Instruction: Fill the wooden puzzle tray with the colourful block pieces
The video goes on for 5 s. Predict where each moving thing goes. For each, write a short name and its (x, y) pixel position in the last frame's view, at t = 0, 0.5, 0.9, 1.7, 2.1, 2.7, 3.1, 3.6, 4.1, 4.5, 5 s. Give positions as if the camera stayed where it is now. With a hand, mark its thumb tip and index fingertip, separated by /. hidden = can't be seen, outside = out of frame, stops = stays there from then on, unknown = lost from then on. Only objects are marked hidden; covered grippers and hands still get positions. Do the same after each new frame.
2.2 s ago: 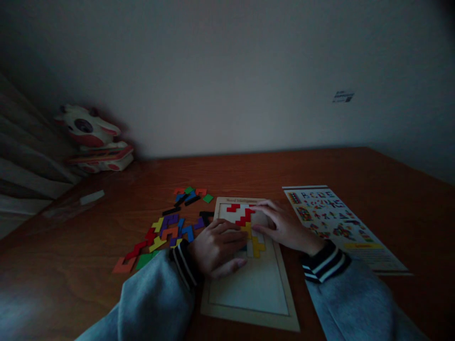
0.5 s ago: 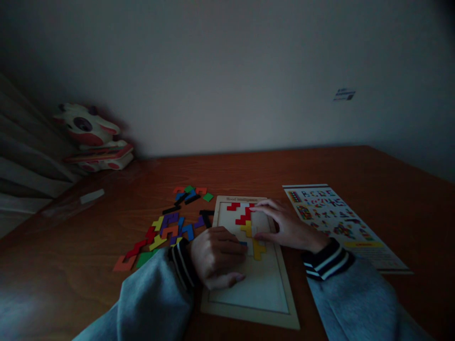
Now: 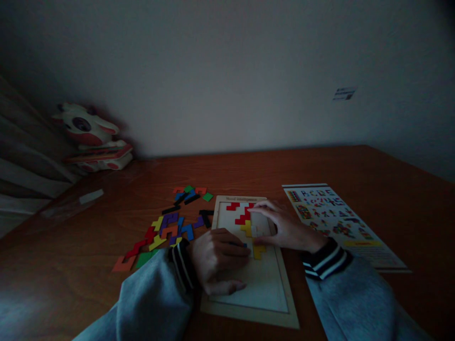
left hand: (243, 289)/(252, 266) (240, 282)/(248, 263) (239, 282)/(245, 264) (238, 275)/(245, 261) (238, 268)/(246, 261) (237, 267)/(246, 261) (234, 257)/(247, 247) (238, 244)/(246, 222) (235, 232)/(240, 213) (236, 233)/(241, 215) (236, 235)/(241, 215)
right hand: (255, 243)/(249, 212) (254, 242)/(249, 212) (254, 240)/(248, 211) (255, 248)/(249, 213) (255, 247)/(249, 213) (255, 248)/(250, 213) (255, 230)/(250, 208) (252, 227)/(243, 212) stops

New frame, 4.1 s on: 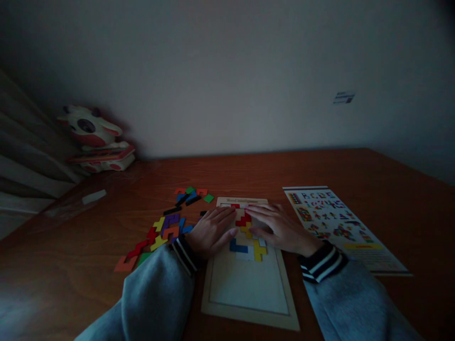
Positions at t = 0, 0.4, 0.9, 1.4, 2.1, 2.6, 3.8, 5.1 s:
left hand: (235, 233)/(240, 214) (237, 234)/(241, 216) (237, 237)/(241, 216) (235, 238)/(241, 216) (243, 266)/(247, 235) (244, 265)/(247, 245) stops
right hand: (250, 230)/(243, 211) (251, 231)/(244, 210) (252, 231)/(244, 211) (262, 241)/(255, 202) (257, 259)/(246, 209) (255, 261)/(243, 210) (254, 261)/(242, 214) (261, 238)/(251, 207)

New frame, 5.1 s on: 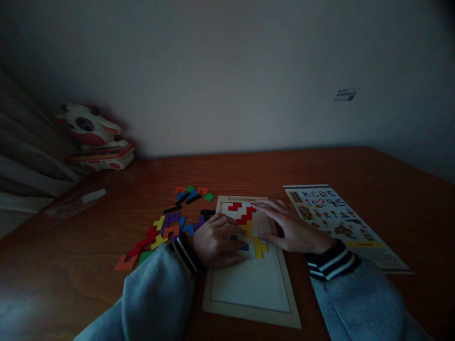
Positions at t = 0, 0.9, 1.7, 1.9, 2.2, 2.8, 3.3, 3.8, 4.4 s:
left hand: (245, 260)/(246, 246) (245, 259)/(249, 234) (245, 263)/(251, 235) stops
right hand: (262, 236)/(251, 206) (259, 242)/(251, 207) (258, 241)/(249, 211) (257, 242)/(247, 214) (255, 220)/(247, 207) (252, 220)/(247, 206) (254, 220)/(247, 206) (259, 229)/(249, 207) (260, 244)/(251, 208)

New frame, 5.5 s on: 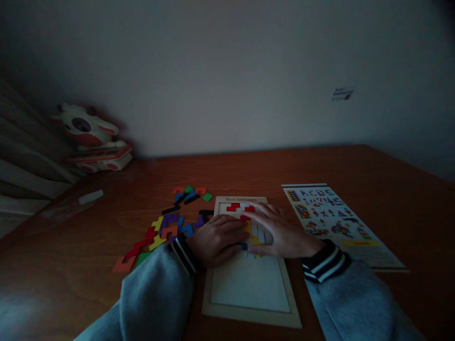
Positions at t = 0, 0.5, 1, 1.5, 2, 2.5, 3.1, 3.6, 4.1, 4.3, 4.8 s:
red zigzag puzzle piece: (149, 235) (149, 235) (149, 235) (149, 235) (149, 235) (149, 235) (149, 235) (149, 235) (149, 235) (149, 235) (144, 243)
left hand: (240, 249)/(250, 237) (241, 248)/(251, 237) (241, 249)/(250, 237) (241, 249)/(252, 235) (226, 226)/(235, 219) (227, 229)/(235, 225) (236, 250)/(240, 237) (237, 250)/(241, 239) (230, 233)/(233, 225) (202, 212)/(205, 205) (142, 250)/(148, 240)
right hand: (251, 253)/(242, 214) (250, 250)/(241, 214) (250, 251)/(241, 214) (248, 239)/(242, 210) (265, 206)/(260, 207) (264, 212)/(262, 211) (267, 213)/(266, 212) (263, 214)/(262, 211) (261, 213)/(260, 207) stops

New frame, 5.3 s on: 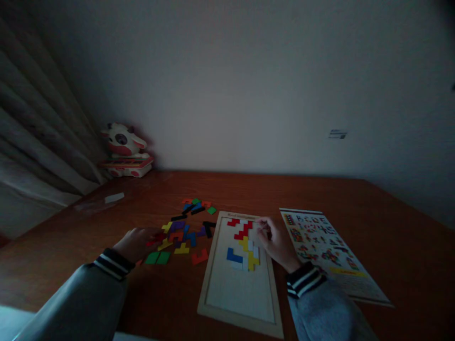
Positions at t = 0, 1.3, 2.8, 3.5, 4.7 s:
red zigzag puzzle piece: (159, 236) (227, 232) (220, 250) (222, 252) (223, 251)
left hand: (159, 240)/(163, 234) (223, 235)/(228, 237) (221, 259)/(224, 248) (223, 259)/(224, 253) (224, 258)/(228, 248)

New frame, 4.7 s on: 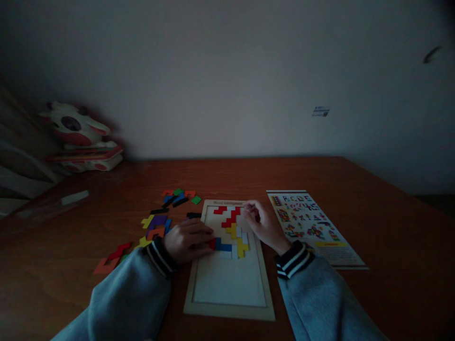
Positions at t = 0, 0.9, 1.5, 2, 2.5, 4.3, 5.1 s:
left hand: (212, 250)/(215, 240) (203, 225)/(205, 226) (187, 268)/(194, 261) (172, 289)/(172, 271) (175, 289)/(171, 286) (175, 239)/(182, 232) (169, 243)/(186, 226)
right hand: (245, 211)/(244, 207) (245, 213)/(243, 209) (269, 241)/(269, 240) (285, 281)/(301, 299) (287, 284)/(309, 311) unknown

